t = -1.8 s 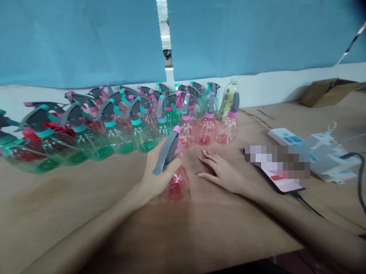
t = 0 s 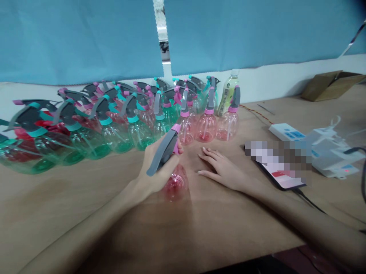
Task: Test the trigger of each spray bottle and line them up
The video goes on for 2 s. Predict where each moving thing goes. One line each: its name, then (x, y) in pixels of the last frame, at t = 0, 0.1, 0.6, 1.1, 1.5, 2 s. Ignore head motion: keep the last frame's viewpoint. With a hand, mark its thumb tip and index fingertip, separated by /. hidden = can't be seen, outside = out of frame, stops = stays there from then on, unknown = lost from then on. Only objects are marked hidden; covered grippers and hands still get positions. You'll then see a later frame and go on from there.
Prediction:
left hand: (178, 154)/(181, 153) (178, 155)/(180, 153) (177, 157)/(170, 157) (179, 152)/(182, 138) (179, 152)/(183, 138) (176, 155)/(178, 151)

